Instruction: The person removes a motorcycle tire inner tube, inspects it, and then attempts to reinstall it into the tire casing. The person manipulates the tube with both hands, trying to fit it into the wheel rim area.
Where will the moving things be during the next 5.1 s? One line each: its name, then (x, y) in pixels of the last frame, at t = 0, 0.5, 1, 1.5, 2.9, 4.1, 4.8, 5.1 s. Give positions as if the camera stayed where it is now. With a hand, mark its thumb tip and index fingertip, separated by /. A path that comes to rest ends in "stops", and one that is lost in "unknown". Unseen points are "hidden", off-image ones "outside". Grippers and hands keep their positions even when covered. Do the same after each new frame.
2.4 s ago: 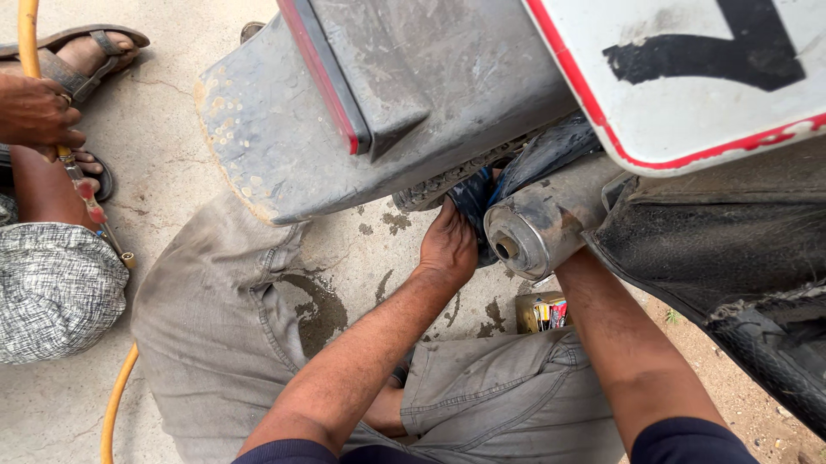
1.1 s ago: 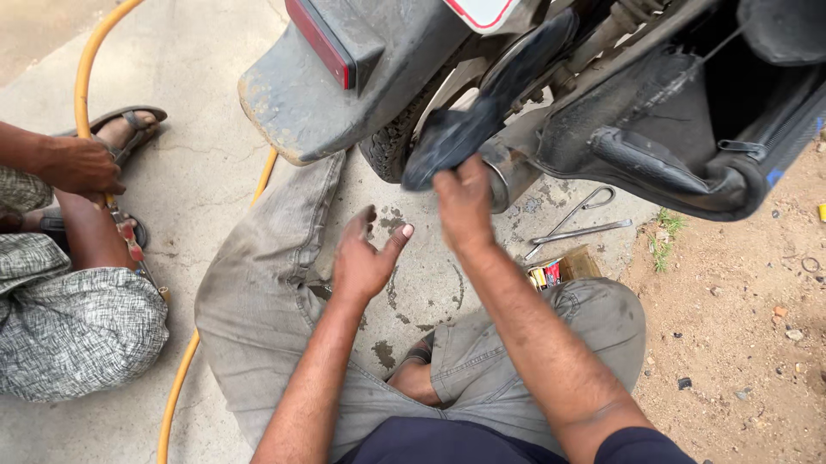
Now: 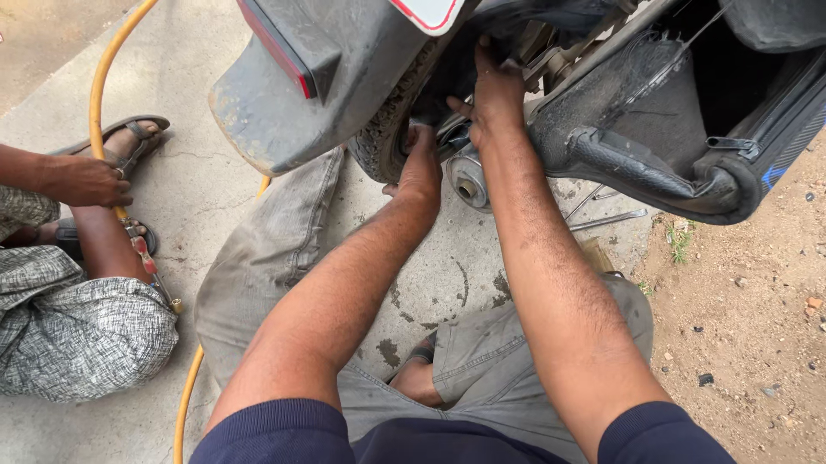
black rubber inner tube: (471, 58) (459, 81) (502, 50) (475, 97) (508, 54) (431, 179) (443, 154) (448, 143)
motorcycle rear wheel with treaded tire: (394, 116) (405, 116) (396, 130) (395, 163) (367, 162) (367, 162) (411, 146) (420, 144)
left hand: (375, 188)/(406, 155) (408, 202)/(412, 176) (440, 195)/(447, 167) (430, 217)/(430, 188) (436, 165)/(445, 122) (407, 253)/(407, 234) (432, 203)/(431, 168) (432, 186)/(422, 162)
right hand: (482, 39)/(489, 46) (477, 39)/(458, 46) (432, 81)/(402, 70) (418, 180)/(427, 151) (463, 149)/(457, 157) (509, 137)/(504, 147) (502, 113)/(496, 115) (467, 142)/(470, 139)

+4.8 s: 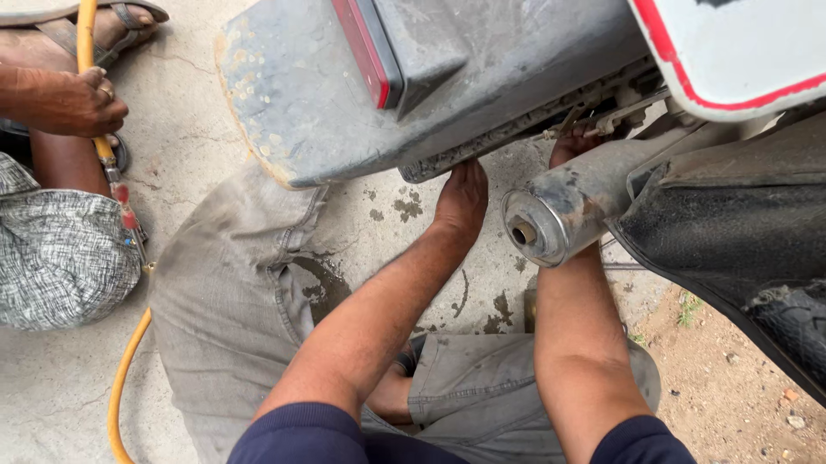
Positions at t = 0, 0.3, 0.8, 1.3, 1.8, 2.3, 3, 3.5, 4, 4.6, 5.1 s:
black rubber inner tube: (503, 152) (516, 141) (543, 121) (526, 127) hidden hidden (523, 129) (520, 129) (529, 123) (535, 121) (540, 119)
motorcycle rear wheel with treaded tire: (478, 146) (485, 140) (483, 137) (471, 137) (485, 155) (458, 163) (470, 144) (465, 135) (470, 144) (459, 166) (474, 142)
left hand: (471, 208)/(482, 165) (474, 182)/(472, 151) (480, 217)/(486, 178) (473, 208)/(483, 176) (488, 218)/(486, 186) (465, 210)/(466, 183) (469, 195)/(420, 182) (475, 150)/(433, 179) (475, 162)/(441, 164) (470, 164)/(439, 160) (473, 171)/(446, 169)
right hand: (592, 118)/(582, 116) (535, 141)/(537, 136) (479, 137)/(483, 118) (467, 165)/(467, 169) (482, 144)/(486, 130) (447, 178)/(442, 159) (486, 165)/(478, 140) (473, 168)/(470, 145) (480, 145)/(482, 143) (541, 144)/(516, 140) (544, 128)/(479, 149)

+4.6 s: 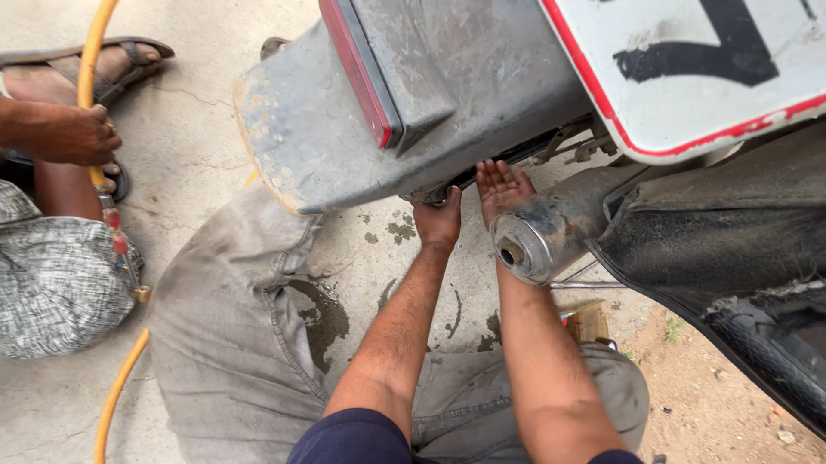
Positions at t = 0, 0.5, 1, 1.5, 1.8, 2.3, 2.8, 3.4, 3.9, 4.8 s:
black rubber inner tube: (515, 146) (520, 145) (527, 148) (535, 141) (531, 143) (528, 134) hidden hidden hidden hidden
motorcycle rear wheel with treaded tire: (445, 188) (459, 166) (440, 188) (441, 185) (440, 185) (440, 176) (464, 143) (461, 156) (474, 142) (547, 147)
left hand: (457, 186)/(428, 183) (459, 192)/(435, 191) (461, 191)/(445, 184) (464, 183)/(449, 180) (462, 184)/(450, 180) (458, 177)/(439, 174) (454, 191)/(424, 191) (445, 194)/(394, 159) (471, 198)/(444, 161) (527, 168)/(508, 107)
right hand: (522, 166)/(499, 164) (524, 153)/(466, 173) (507, 141)/(466, 143) (493, 134)/(467, 138) (494, 123)/(466, 129) (515, 135)/(478, 146) (545, 240)/(540, 239) (521, 257)/(519, 253) (459, 180)/(455, 163) (714, 52)/(671, 31)

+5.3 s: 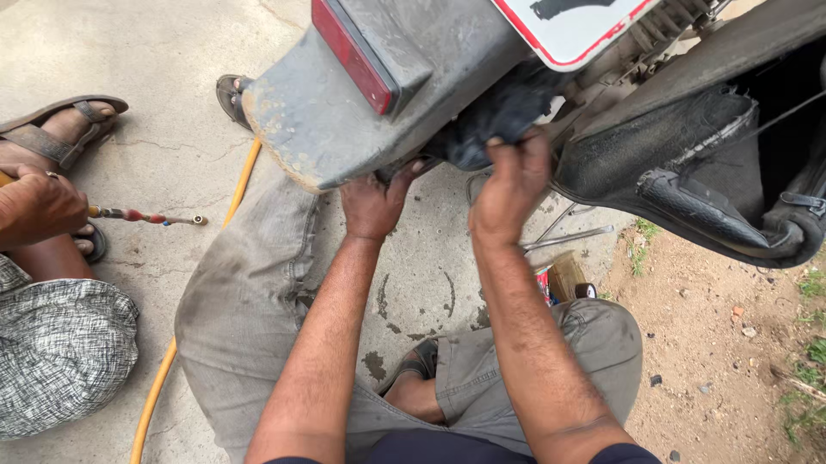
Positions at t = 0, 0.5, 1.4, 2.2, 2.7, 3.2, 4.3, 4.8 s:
black rubber inner tube: (501, 119) (478, 115) (450, 140) (479, 96) (476, 109) (603, 45) (572, 83) (572, 80)
motorcycle rear wheel with treaded tire: (407, 164) (406, 155) (397, 144) (402, 140) (416, 138) (422, 134) (423, 174) (402, 181)
left hand: (420, 167)/(384, 140) (422, 166)/(385, 162) (387, 180)/(369, 168) (423, 183)/(426, 150) (430, 194)/(427, 165) (438, 218)/(436, 188) (437, 174)/(434, 159) (446, 155)/(440, 148)
right hand: (495, 141)/(504, 125) (534, 48)/(523, 32) (402, 197)/(393, 193) (475, 190)/(490, 151) (456, 153)/(465, 135) (432, 150)/(427, 157) (433, 151)/(434, 134) (430, 155)/(433, 141)

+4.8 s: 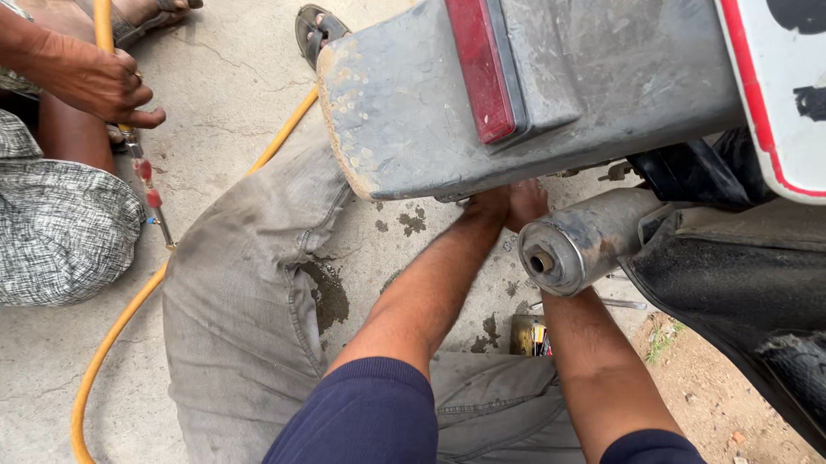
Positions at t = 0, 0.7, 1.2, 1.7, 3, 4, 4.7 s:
black rubber inner tube: (697, 170) (720, 162) (713, 180) (686, 172) (597, 183) (532, 190) (531, 188)
motorcycle rear wheel with treaded tire: (458, 197) hidden hidden (450, 197) (472, 175) (481, 192) (453, 201)
left hand: (516, 188)/(512, 178) (451, 204)/(473, 190) (454, 200)/(475, 191) (477, 206)/(491, 186) (481, 231)/(486, 197) (486, 254)/(493, 225) (469, 212)/(474, 193)
right hand: (501, 185)/(510, 170) (531, 195)/(537, 171) (505, 176)/(522, 162) (498, 189)/(509, 171) (491, 220)/(512, 198) (489, 188)/(486, 182) (504, 173)/(507, 165)

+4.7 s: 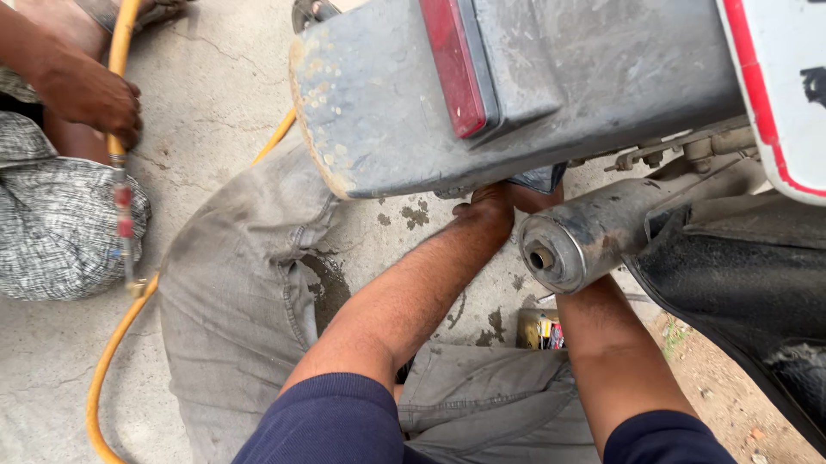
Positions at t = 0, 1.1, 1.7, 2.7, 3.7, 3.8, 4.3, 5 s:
black rubber inner tube: (539, 178) (543, 149) (541, 168) (520, 182) (516, 184) (513, 181) hidden hidden
motorcycle rear wheel with treaded tire: (458, 192) (470, 164) (471, 172) (482, 180) (482, 188) (479, 186) (476, 181) (479, 193)
left hand: (474, 204)/(481, 183) (474, 207)/(496, 179) (436, 190)/(471, 170) (492, 246)/(501, 213) (492, 227)/(497, 197) (483, 226)/(501, 190) (497, 178)/(498, 157) (532, 183)/(547, 148)
right hand: (512, 162)/(515, 154) (488, 193)/(493, 182) (532, 213)/(536, 199) (515, 188)/(529, 175) (496, 186)/(491, 173) (510, 182)/(505, 174) (543, 174)/(557, 149) (507, 182)/(519, 156)

